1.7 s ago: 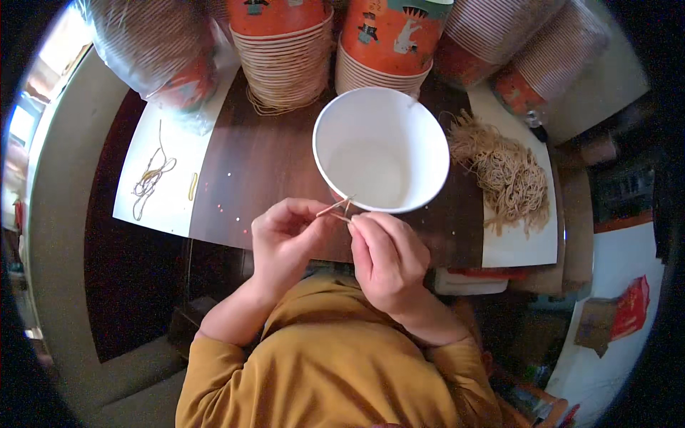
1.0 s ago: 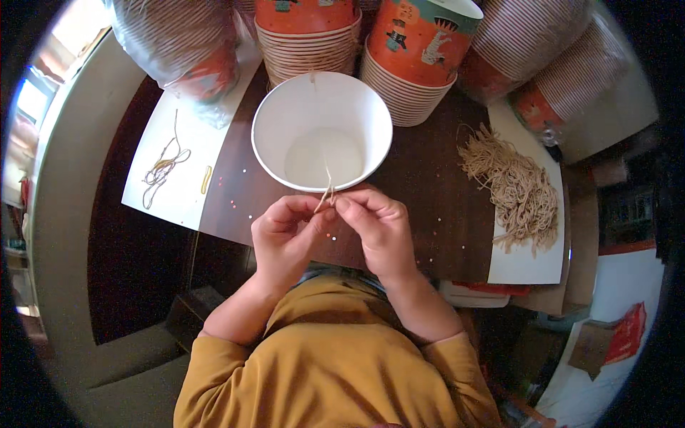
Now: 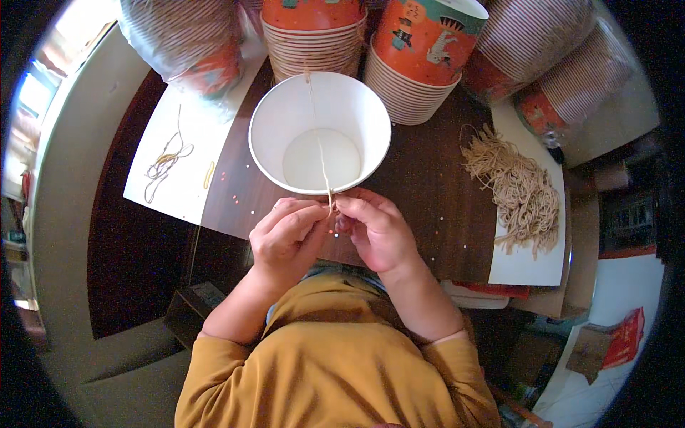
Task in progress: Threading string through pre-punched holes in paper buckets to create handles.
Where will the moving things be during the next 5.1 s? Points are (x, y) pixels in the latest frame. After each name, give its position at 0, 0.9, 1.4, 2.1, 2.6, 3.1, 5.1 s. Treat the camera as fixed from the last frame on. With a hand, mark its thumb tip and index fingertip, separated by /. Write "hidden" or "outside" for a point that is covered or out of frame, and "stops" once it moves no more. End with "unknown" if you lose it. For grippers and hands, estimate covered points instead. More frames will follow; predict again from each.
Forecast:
orange paper bucket with white inside: (319, 135) (315, 125) (319, 124) (314, 122) (335, 149) (321, 172) outside
orange paper bucket with white inside: (427, 39) (427, 39) (427, 39) (427, 39) (427, 39) (427, 39) outside
piece of tan twine: (329, 190) (313, 179) (315, 176) (296, 171) (285, 162) (294, 153) hidden
left hand: (325, 216)/(321, 212) (316, 213)/(313, 209) (302, 211)/(299, 209) (292, 216)/(295, 216) (268, 227)/(279, 228) (212, 255)/(238, 213) (434, 80)/(387, 28)
right hand: (346, 196)/(331, 197) (337, 199)/(323, 199) (334, 192)/(322, 193) (318, 215)/(317, 192) (336, 219)/(341, 209) (354, 122)/(347, 107) outside

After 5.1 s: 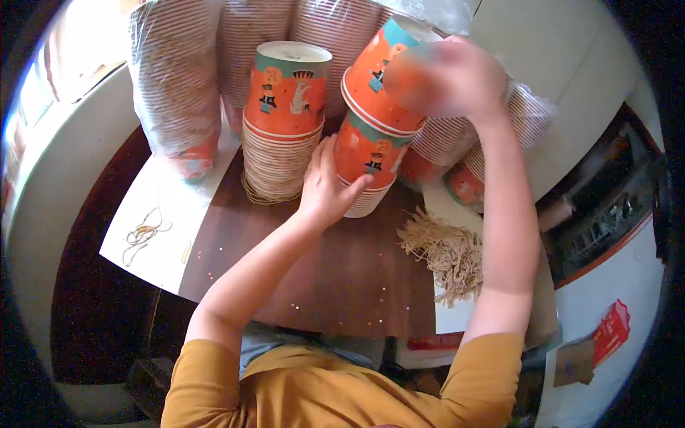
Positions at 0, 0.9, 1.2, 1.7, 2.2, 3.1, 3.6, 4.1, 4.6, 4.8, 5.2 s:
orange paper bucket with white inside: (394, 73) (535, 60) (382, 197) (337, 252) (338, 246) (338, 246) (332, 256) (320, 251) (325, 257) (330, 263) (334, 266)
orange paper bucket with white inside: (377, 118) (381, 132) (371, 146) stops
piece of tan twine: hidden hidden hidden hidden (387, 240) (294, 213) (322, 236) (345, 254) (363, 268) (362, 287) (322, 312)
left hand: (370, 179)/(336, 138) (350, 164)/(349, 180) (362, 269)/(365, 228) (291, 292)/(303, 284) (309, 272)/(318, 246) (281, 220)/(282, 210) (272, 286)/(273, 248) (272, 288)/(261, 250) (291, 296)/(279, 261) (289, 291)/(279, 257) (285, 280)/(281, 254)
right hand: (426, 64)/(436, 59) (578, 53)/(578, 51) (444, 247)/(436, 239) (407, 214)/(405, 206) (391, 235)/(395, 233) (306, 213)/(308, 205) (369, 227)/(371, 224) (369, 253)/(373, 253) (371, 272)/(372, 269) (373, 292)/(375, 287) (337, 316)/(336, 310)

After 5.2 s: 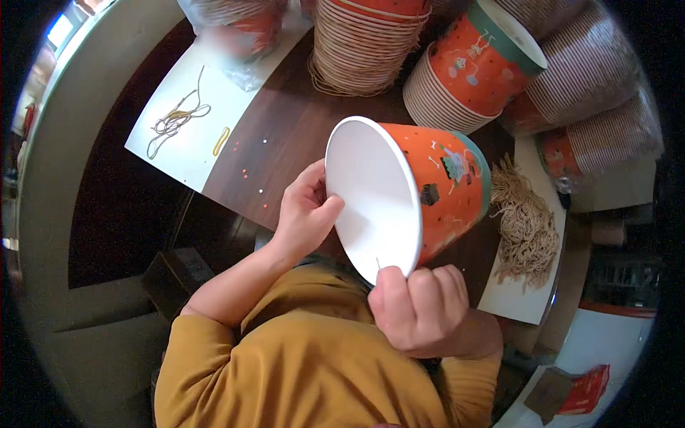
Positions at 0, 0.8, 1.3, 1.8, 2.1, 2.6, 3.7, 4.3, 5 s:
orange paper bucket with white inside: (407, 198) (417, 189) (413, 176) (425, 188) (470, 189) (470, 189) (430, 182) (443, 182) (456, 207)
piece of tan twine: (379, 264) (379, 264) (413, 270) (482, 218) (426, 192) (456, 222) (433, 225) (440, 252) (446, 279)
left hand: (338, 197)/(342, 162) (348, 186)/(347, 163) (343, 198)/(341, 155) (345, 224)/(337, 169) (344, 229)/(341, 177) (388, 220)/(409, 215) (396, 252)/(397, 235) (412, 241)/(404, 221) (412, 228)/(413, 216)
right hand: (397, 274)/(399, 267) (391, 273)/(395, 267) (452, 247)/(456, 246) (495, 221)/(497, 216) (444, 182)/(448, 179) (466, 219)/(468, 220) (435, 227)/(438, 224) (428, 235)/(428, 231) (430, 224)/(429, 221)

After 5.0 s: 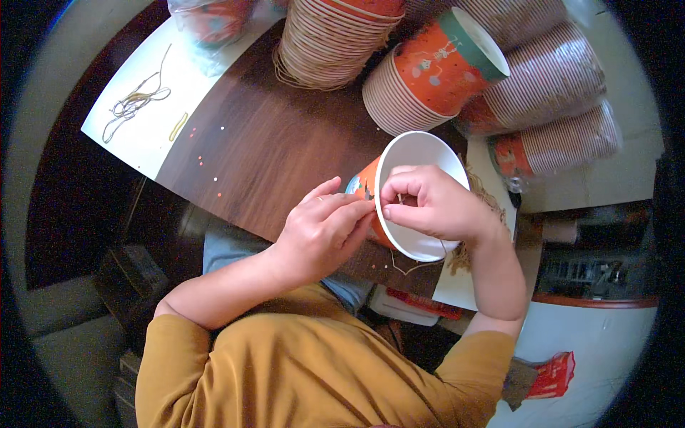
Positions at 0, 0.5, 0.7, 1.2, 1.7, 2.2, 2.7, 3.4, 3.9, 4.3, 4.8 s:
orange paper bucket with white inside: (412, 197) (417, 197) (423, 197) (424, 196) (425, 196) (432, 197) (424, 196) (418, 182) (419, 162) (420, 161) (418, 173)
piece of tan twine: (405, 267) (430, 257) (437, 255) (435, 254) (436, 255) (441, 259) (364, 215) (389, 260) (371, 196) (384, 205) (375, 243)
left hand: (369, 218)/(370, 206) (351, 215)/(352, 203) (339, 214)/(348, 199) (328, 211)/(339, 197) (330, 215)/(342, 198) (343, 215)/(355, 203) (342, 217)/(337, 215) (353, 212)/(358, 179) (352, 212)/(347, 202) (377, 215)/(380, 215) (356, 252)/(377, 240)
right hand: (387, 214)/(386, 211) (394, 203)/(393, 200) (391, 203)/(388, 203) (384, 201)/(380, 202) (380, 202)/(375, 202) (378, 208)/(375, 209) (372, 265)/(380, 207) (382, 243)/(382, 224) (391, 219)/(399, 206) (396, 210)/(420, 194) (359, 253)/(370, 242)

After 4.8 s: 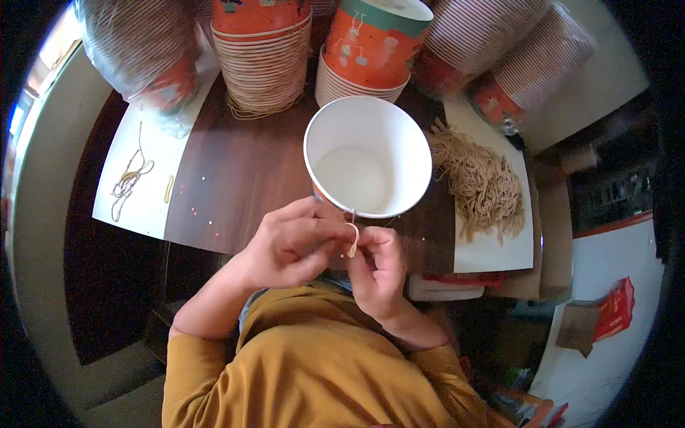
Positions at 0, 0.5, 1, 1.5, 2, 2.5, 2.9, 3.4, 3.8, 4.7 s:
orange paper bucket with white inside: (367, 156) (366, 164) (352, 157) (344, 156) (285, 141) (258, 135) (253, 134) (250, 135) (218, 136) (218, 140)
piece of tan twine: (354, 235) (362, 238) (351, 242) (331, 224) (307, 208) (262, 215) (254, 211) (252, 203) (241, 206) (240, 207)
left hand: (335, 249)/(348, 233) (333, 253)/(348, 238) (324, 249)/(339, 237) (323, 233)/(325, 226) (294, 217)/(296, 212) (248, 206)/(248, 205) (245, 214)/(238, 210) (245, 206)/(243, 201) (234, 201)/(228, 197) (235, 206)/(230, 203)
right hand: (346, 249)/(353, 236) (344, 266)/(360, 252) (366, 227)/(355, 204) (346, 229)/(347, 213) (319, 215)/(320, 205) (273, 204)/(263, 202) (270, 205)/(260, 201) (261, 213)/(260, 210) (253, 188)/(244, 188) (255, 190)/(243, 189)

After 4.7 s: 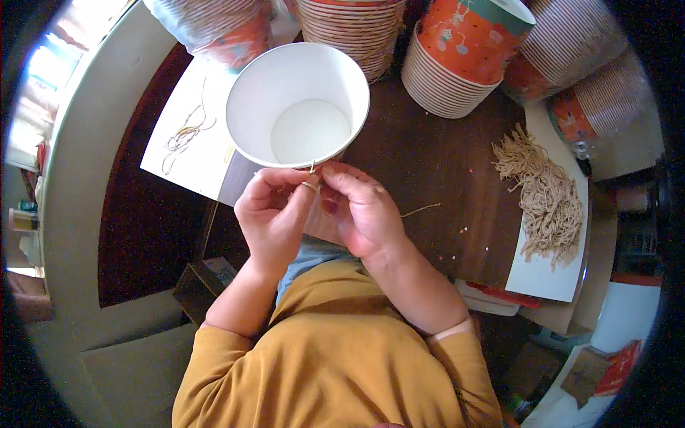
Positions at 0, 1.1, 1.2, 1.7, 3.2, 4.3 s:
orange paper bucket with white inside: (298, 106) (332, 101) (329, 102) (315, 103) (363, 100) (361, 137)
piece of tan twine: (312, 182) (326, 174) (328, 174) (335, 174) (355, 179) (338, 220)
left hand: (308, 181)/(302, 177) (315, 183)/(317, 170) (321, 182)/(320, 168) (325, 182)/(325, 173) (336, 196)/(341, 187) (235, 248)/(239, 237)
right hand: (332, 167)/(318, 163) (342, 166)/(326, 161) (343, 165)/(327, 159) (354, 159)/(342, 160) (367, 185)/(374, 162) (432, 182)/(433, 176)

